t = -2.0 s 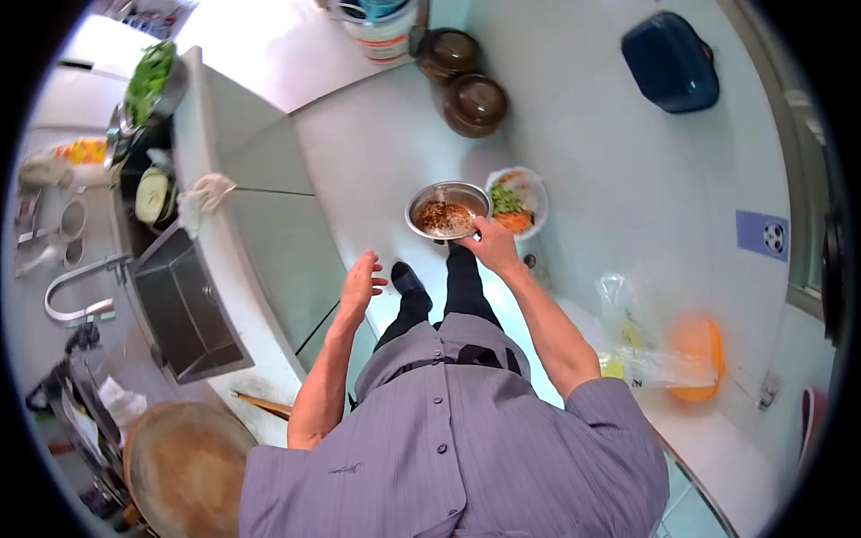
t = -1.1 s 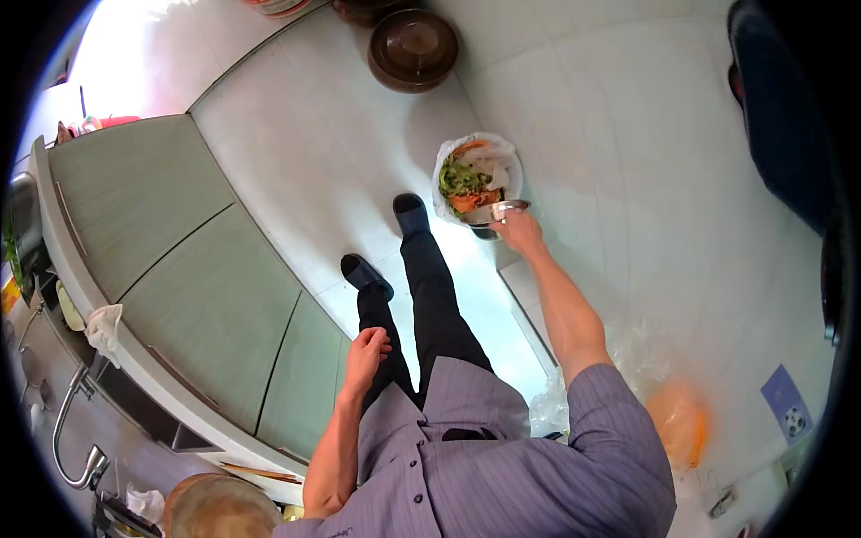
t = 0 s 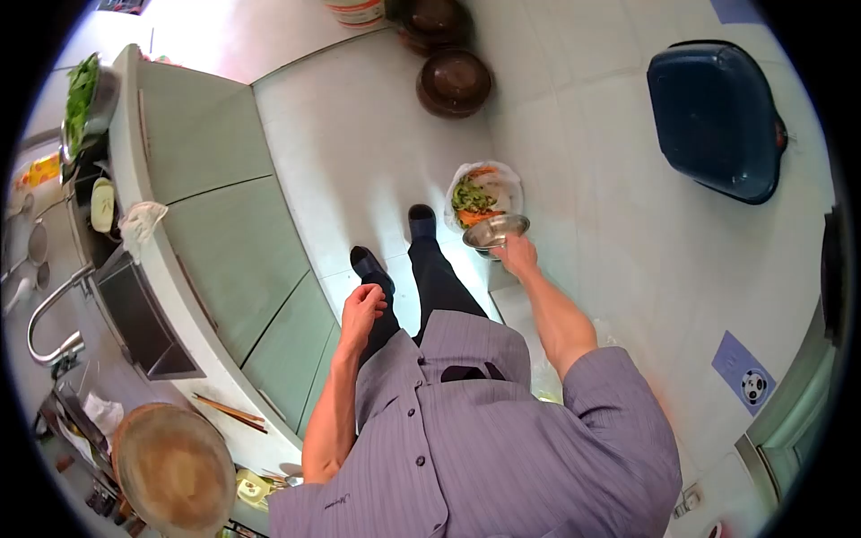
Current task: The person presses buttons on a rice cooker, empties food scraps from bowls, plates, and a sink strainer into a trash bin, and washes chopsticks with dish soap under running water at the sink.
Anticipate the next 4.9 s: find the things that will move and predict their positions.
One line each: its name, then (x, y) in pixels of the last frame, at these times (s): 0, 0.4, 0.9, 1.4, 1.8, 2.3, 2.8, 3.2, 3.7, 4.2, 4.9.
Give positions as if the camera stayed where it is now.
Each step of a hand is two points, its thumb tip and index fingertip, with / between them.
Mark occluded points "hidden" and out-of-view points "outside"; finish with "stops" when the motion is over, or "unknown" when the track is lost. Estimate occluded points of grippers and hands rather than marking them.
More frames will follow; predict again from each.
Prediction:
stained steel bowl: (495, 231) (381, 207) (184, 260) (104, 225) (112, 181) (93, 221) stops
shiny steel bowl: hidden hidden (307, 486) (307, 486) (307, 486) (307, 486) (307, 486) (307, 486) (306, 493) (256, 481) (256, 481)
small bunch of chopsticks: (231, 413) (231, 413) (231, 413) (231, 413) (231, 413) (231, 413) (231, 413) (233, 417) (253, 443) stops
left hand: (379, 289)/(383, 288) (339, 295)/(345, 290) (189, 331)/(205, 308) (194, 366)/(198, 357) (194, 357)/(202, 355) (221, 370)/(230, 368) (329, 440)/(331, 435) (354, 470)/(356, 462) (322, 497)/(330, 489) (292, 490)/(293, 495) (284, 479)/(291, 494)
right hand: (492, 252)/(507, 247) (407, 248)/(413, 229) (212, 299)/(195, 288) (107, 244)/(103, 240) (114, 198)/(114, 189) (102, 245)/(93, 239) (211, 395)/(210, 382) (230, 430)/(221, 413) (250, 450)/(245, 444) stops

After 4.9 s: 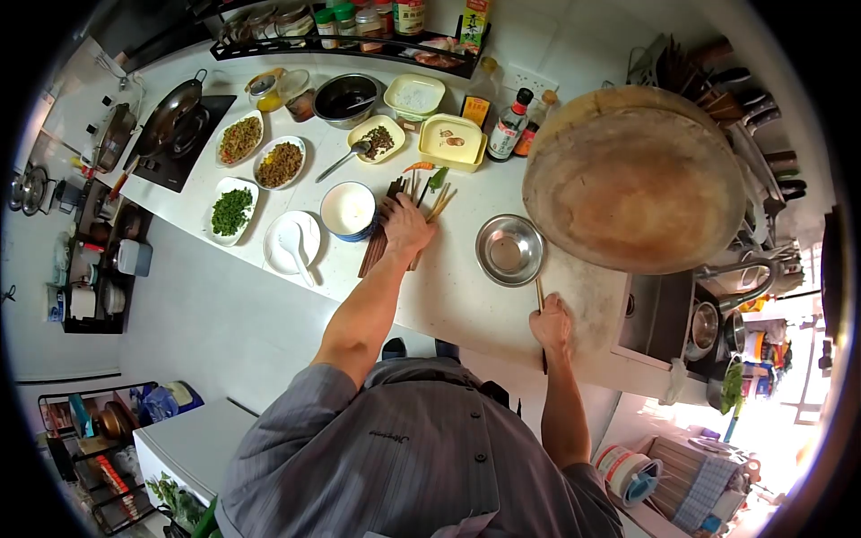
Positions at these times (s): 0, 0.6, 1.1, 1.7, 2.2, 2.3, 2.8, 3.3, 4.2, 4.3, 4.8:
small bunch of chopsticks: (542, 320) (542, 320) (545, 321) (510, 265) (464, 259) (463, 257) (468, 248) hidden hidden hidden hidden
large bundle of chopsticks: (401, 222) (405, 251) (408, 249) (447, 231) (447, 263) (448, 262) (454, 258) (457, 259) (556, 311) (546, 304) (525, 296)
left hand: (432, 224)/(395, 194) (419, 240)/(411, 228) (424, 243)/(419, 236) (472, 234)/(460, 239) (463, 267)/(453, 252) (463, 268)/(448, 244) (460, 272)/(463, 249) (463, 275)/(465, 265) (522, 339)/(512, 316) (480, 328)/(479, 319) (237, 264)/(244, 266)
right hand: (541, 312)/(551, 301) (540, 312)/(551, 302) (548, 309)/(553, 303) (494, 256)/(489, 258) (451, 242)/(443, 242) (449, 240)/(440, 241) (455, 250)/(451, 237) (434, 265)/(443, 249) (523, 338)/(526, 336) (520, 336)/(524, 335) (507, 310)/(532, 311)

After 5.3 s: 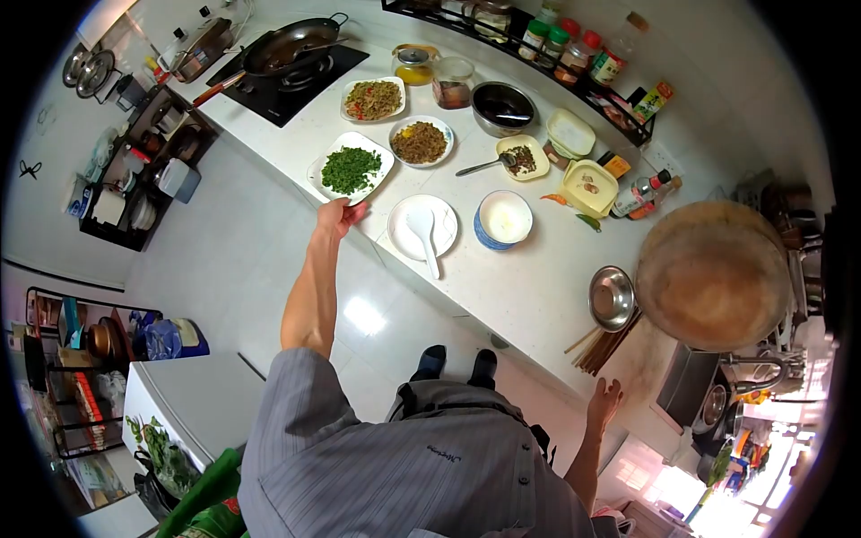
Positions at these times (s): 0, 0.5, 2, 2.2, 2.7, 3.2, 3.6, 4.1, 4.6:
white square plate with fish pattern: (351, 169) (395, 199) (568, 522) outside (523, 532) (505, 524) stops
left hand: (348, 198)/(355, 197) (368, 240)/(371, 229) (575, 506)/(571, 505) (555, 527)/(551, 525) (531, 526)/(525, 523) (512, 519)/(509, 515) stops
right hand: (603, 379)/(616, 381) (614, 384)/(626, 380) (576, 513)/(579, 517) (551, 533)/(555, 535) (512, 531)/(516, 531) (514, 521)/(515, 522) (498, 526)/(498, 525) (502, 516)/(500, 516) (500, 518)/(496, 519)

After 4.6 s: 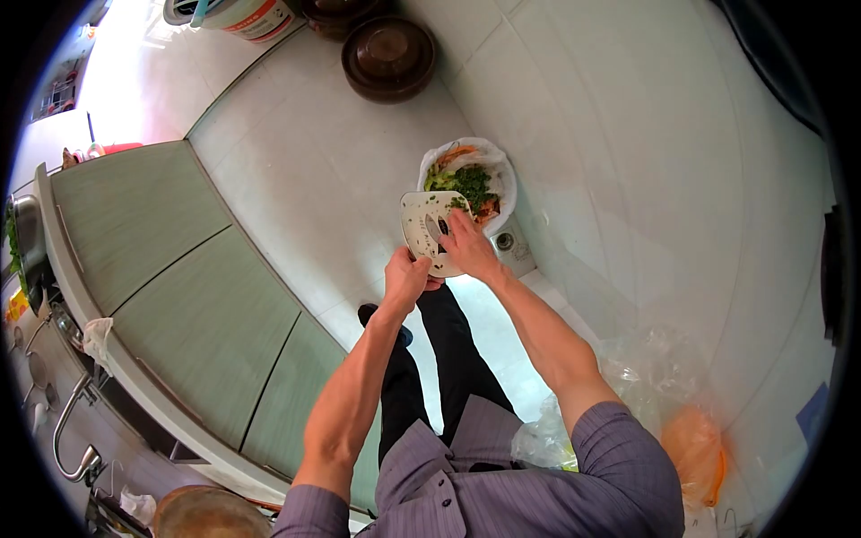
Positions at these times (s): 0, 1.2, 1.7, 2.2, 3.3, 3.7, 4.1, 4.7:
white square plate with fish pattern: (437, 231) (429, 249) (329, 363) (102, 400) (75, 328) (72, 331) (75, 339) (75, 339)
white dishcloth: (97, 342) (97, 342) (97, 342) (97, 342) (97, 342) (104, 352) (95, 313) (87, 321)
left hand: (425, 258)/(425, 254) (415, 281)/(417, 278) (332, 416)/(335, 390) (138, 452)/(131, 431) (82, 341)/(85, 332) (79, 347)/(85, 344) (80, 367)/(88, 367) (135, 442)/(137, 436)
right hand: (443, 239)/(451, 217) (489, 207)/(501, 217) (473, 209)/(476, 204) (305, 207)/(308, 206) (51, 313)/(55, 310) (76, 363)/(76, 368) (65, 332)/(66, 339) (74, 371)/(71, 377)

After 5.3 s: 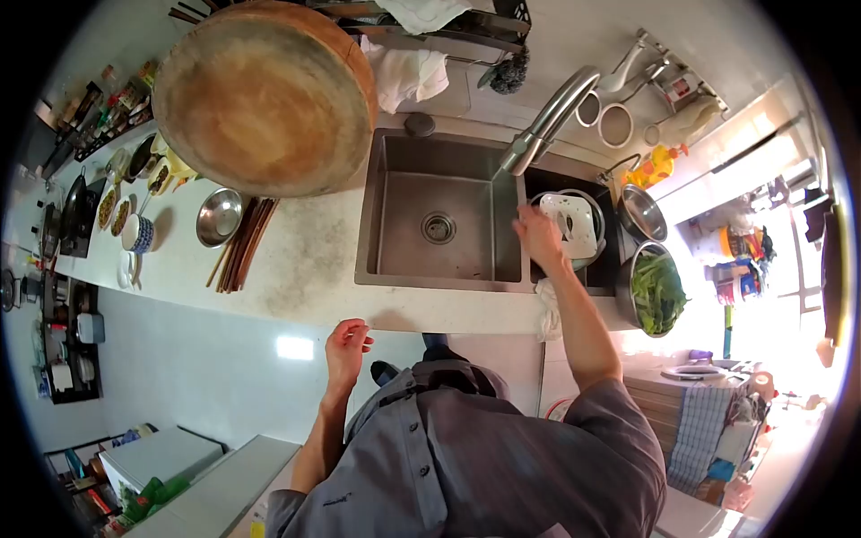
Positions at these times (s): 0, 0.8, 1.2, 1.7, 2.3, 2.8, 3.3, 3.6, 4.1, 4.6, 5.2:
pull-out faucet spray head: (522, 153) (522, 153) (522, 153) (522, 153) (522, 153) (522, 153) (522, 153) (522, 153) (522, 179) (525, 165) (510, 139)
left hand: (364, 328)/(366, 324) (411, 301)/(411, 300) (418, 305)/(418, 305) (417, 288)/(416, 289) (432, 246)/(437, 248) (479, 186)/(490, 196) (468, 180)/(479, 186) (461, 205)/(463, 212) (427, 256)/(418, 251) stops
right hand: (518, 222)/(522, 207) (509, 130)/(514, 132) (505, 127)/(507, 129) (513, 136)/(507, 128) (480, 200)/(476, 197) (492, 190)/(487, 190) (483, 183)/(478, 181) (506, 179)/(513, 156) (512, 181)/(516, 170) (513, 173)/(522, 155) (494, 147)/(508, 128)

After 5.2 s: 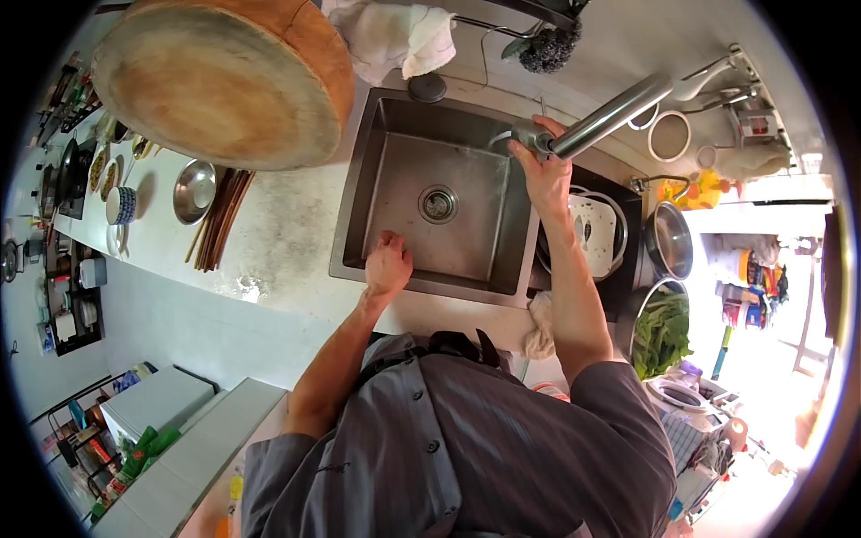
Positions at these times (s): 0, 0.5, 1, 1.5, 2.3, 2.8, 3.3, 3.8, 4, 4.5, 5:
pull-out faucet spray head: (533, 139) (496, 129) (482, 158) (493, 188) (507, 171) (509, 164) (509, 159) (488, 149) (488, 175) (541, 181) (511, 157)
left hand: (406, 251)/(402, 242) (406, 251)/(403, 243) (375, 237)/(378, 231) (371, 236)/(372, 228) (383, 239)/(383, 237) (386, 241)/(386, 240) (386, 241)/(386, 239) (385, 240)/(386, 238) (386, 241)/(387, 239) (396, 245)/(394, 241) (423, 146)/(419, 117)
right hand: (510, 146)/(533, 122) (476, 136)/(502, 111) (471, 155)/(486, 134) (488, 184)/(490, 166) (493, 175)/(501, 157) (494, 164)/(506, 148) (493, 159)/(506, 142) (478, 150)/(491, 131) (483, 174)/(489, 155) (525, 188)/(534, 166) (488, 166)/(502, 142)

